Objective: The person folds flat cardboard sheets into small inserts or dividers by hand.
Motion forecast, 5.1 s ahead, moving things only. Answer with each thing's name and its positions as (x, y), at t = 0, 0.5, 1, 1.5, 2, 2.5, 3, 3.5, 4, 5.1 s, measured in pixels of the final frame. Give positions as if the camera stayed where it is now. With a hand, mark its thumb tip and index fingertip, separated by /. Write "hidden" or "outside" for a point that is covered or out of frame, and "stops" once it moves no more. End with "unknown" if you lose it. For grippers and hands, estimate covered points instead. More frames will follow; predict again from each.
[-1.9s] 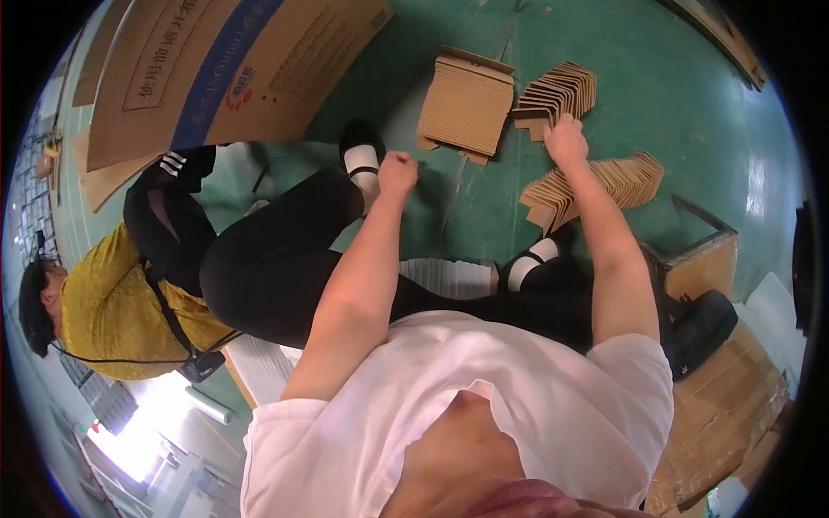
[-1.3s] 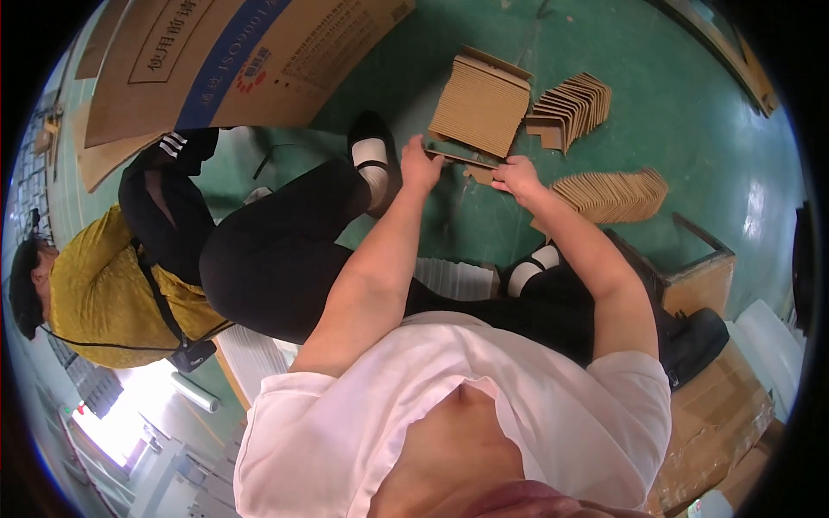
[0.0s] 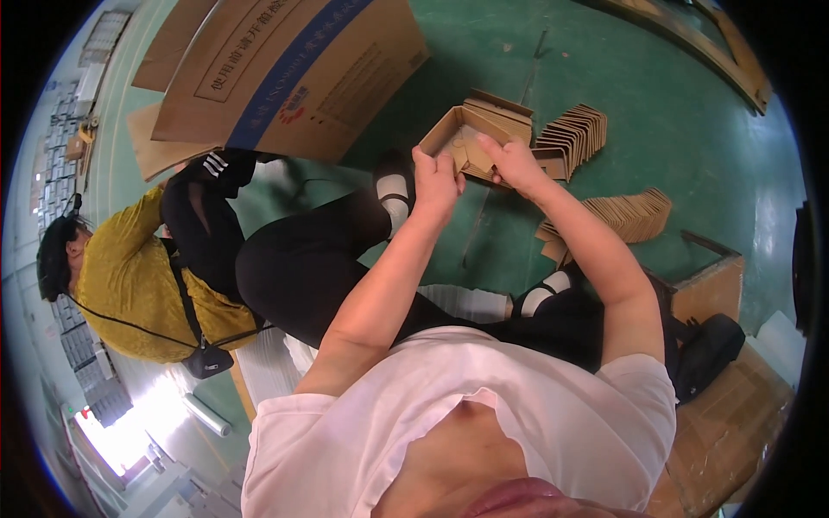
brown cardboard insert: (461, 139) (530, 178) (547, 161) (545, 156) (550, 164) hidden hidden hidden hidden hidden
brown cardboard insert: hidden hidden hidden hidden (482, 185) (483, 155) (450, 129) (459, 131) (485, 158) (491, 137)
left hand: (446, 148)/(436, 141) (493, 181)/(480, 165) (480, 189)/(475, 179) (436, 183)/(431, 173) (461, 190)/(442, 169) (441, 139)/(436, 144) (431, 142)/(421, 133) (441, 141)/(430, 132) (458, 162)/(450, 155) (474, 148)/(476, 139)
right hand: (480, 135)/(481, 149) (546, 167)/(553, 161) (566, 163)/(568, 162) (555, 163)/(559, 156) (507, 198)/(511, 192) (513, 164)/(520, 169) (464, 126)/(453, 136) (473, 131)/(466, 136) (514, 161)/(516, 154) (505, 140)/(507, 156)

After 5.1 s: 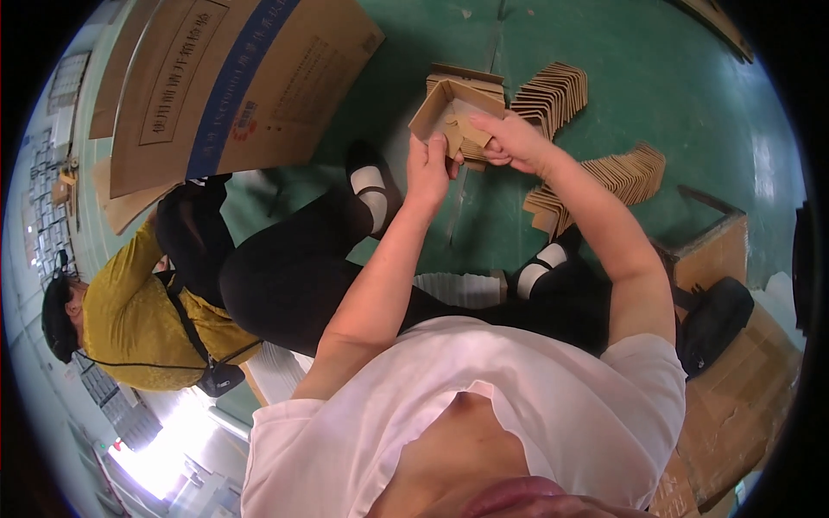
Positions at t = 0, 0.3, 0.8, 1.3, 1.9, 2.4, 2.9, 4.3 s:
brown cardboard insert: (456, 117) (451, 124) (453, 131) (532, 156) (531, 132) (539, 128) (546, 132) (546, 132)
brown cardboard insert: hidden hidden hidden hidden hidden hidden (460, 158) (408, 125)
shorter nested stack of folded cardboard inserts: (552, 96) (552, 96) (552, 96) (552, 96) (556, 94) (566, 97) stops
left hand: (438, 131)/(441, 120) (440, 134)/(445, 129) (439, 134)/(443, 130) (487, 181)/(477, 171) (483, 183)/(476, 175) (481, 185)/(473, 177) (420, 166)/(408, 150) (389, 140)/(378, 134)
right hand: (472, 118)/(477, 133) (470, 119)/(481, 130) (484, 132)/(492, 116) (552, 147)/(554, 145) (540, 117)/(537, 98) (551, 111)/(544, 87) (515, 154)/(515, 140) (422, 114)/(421, 124)

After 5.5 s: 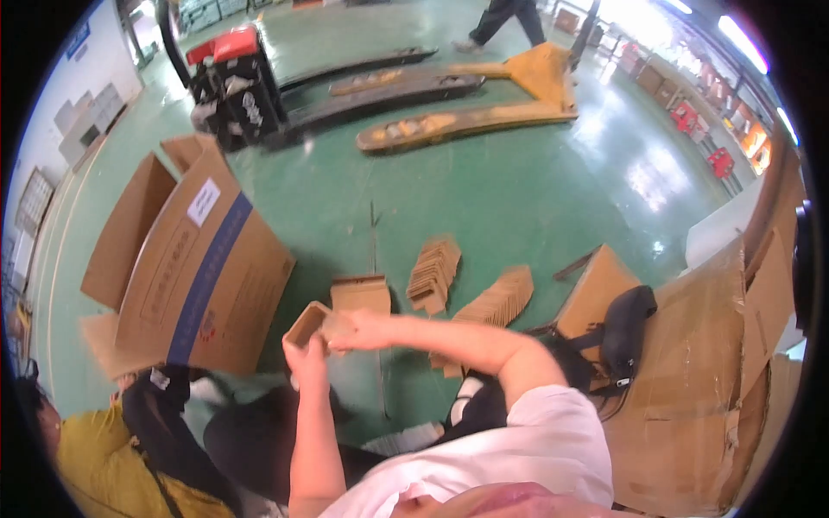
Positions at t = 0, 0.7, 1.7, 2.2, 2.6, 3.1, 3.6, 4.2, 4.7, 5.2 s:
brown cardboard insert: (315, 325) (425, 312) (424, 298) hidden hidden hidden hidden hidden hidden hidden
brown cardboard insert: hidden hidden (368, 344) (350, 319) (329, 304) (324, 305) (342, 306) (333, 310) (350, 313) (421, 310)
left hand: (318, 333)/(304, 326) (393, 357)/(381, 347) (353, 355)/(326, 345) (319, 324)/(313, 318) (306, 317)/(316, 319) (314, 319)/(326, 324) (328, 322)/(335, 330) (327, 325)/(338, 335) (341, 325)/(352, 335) (365, 341)/(364, 340)
right hand: (333, 346)/(338, 331) (439, 305)/(446, 306) (391, 339)/(396, 327) (370, 312)/(376, 313) (339, 285)/(337, 291) (330, 294)/(332, 302) (350, 295)/(357, 300) (337, 302)/(336, 305) (363, 302)/(366, 292) (437, 299)/(438, 299)

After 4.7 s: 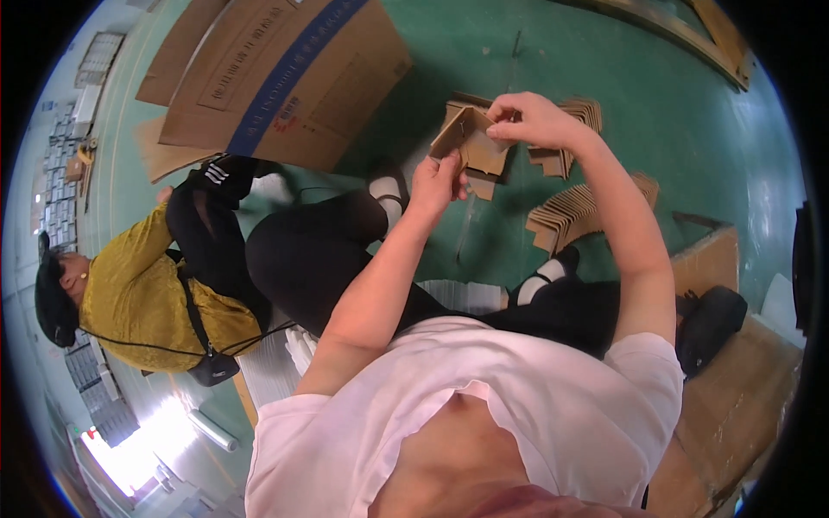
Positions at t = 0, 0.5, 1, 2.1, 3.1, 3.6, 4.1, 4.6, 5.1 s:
brown cardboard insert: (470, 140) (537, 171) (546, 158) hidden hidden hidden hidden hidden hidden
brown cardboard insert: hidden hidden (478, 174) (459, 140) (434, 133) (432, 133) (519, 170) (539, 160) (541, 164)
left hand: (454, 149)/(462, 166) (474, 178)/(471, 176) (449, 164)/(447, 162) (414, 120)/(416, 123) (415, 148)/(403, 139) (411, 141)/(404, 137) (470, 173)/(455, 156) (466, 172)/(459, 164) (445, 175)/(441, 172)
right hand: (492, 134)/(497, 125) (559, 168)/(559, 168) (559, 155)/(564, 151) (487, 145)/(496, 156) (455, 134)/(453, 147) (447, 137)/(460, 152) (542, 168)/(544, 162) (558, 162)/(561, 158) (496, 172)/(500, 157)

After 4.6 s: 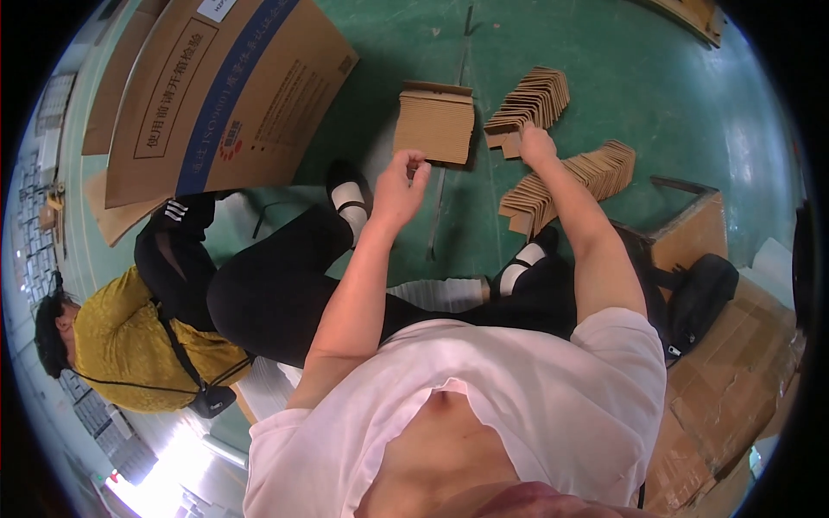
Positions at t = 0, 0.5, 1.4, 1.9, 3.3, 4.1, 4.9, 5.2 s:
brown cardboard insert: hidden hidden (438, 162) (414, 143) (417, 144) (500, 140) hidden hidden
brown cardboard insert: hidden hidden hidden hidden hidden (439, 166) (423, 175) (418, 152)
left hand: (427, 168)/(419, 159) (406, 170)/(403, 167) (416, 172)/(408, 166) (379, 152)/(385, 150) (389, 152)/(372, 143) (438, 182)/(433, 170) (385, 171)/(372, 168) (379, 155)/(387, 154)
right hand: (527, 139)/(529, 134) (461, 158)/(464, 141) (467, 157)/(467, 153) (462, 114)/(468, 114) (442, 130)/(451, 121) (516, 138)/(522, 134) (458, 153)/(458, 155) (461, 123)/(465, 123)

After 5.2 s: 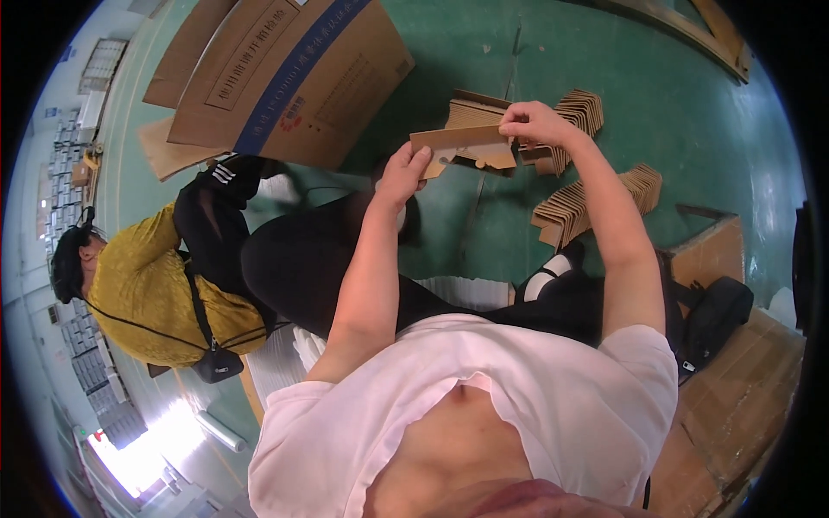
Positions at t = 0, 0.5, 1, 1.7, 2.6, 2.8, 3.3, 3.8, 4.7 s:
brown cardboard insert: (464, 146) (434, 126) (437, 131) (533, 171) (530, 148) (538, 154) stops
left hand: (427, 148)/(434, 150) (420, 137)/(409, 130) (422, 141)/(417, 136) (478, 176)/(469, 164) (434, 176)/(431, 174) (444, 178)/(441, 177) (439, 178)/(436, 177) (431, 179)/(427, 182) (411, 174)/(403, 169)
right hand: (503, 129)/(506, 130) (450, 122)/(447, 133) (453, 128)/(455, 135) (557, 167)/(555, 168) (535, 149)/(543, 141) (506, 169)/(511, 164) (509, 172)/(509, 167) (499, 172)/(506, 166) (493, 180)/(494, 180)

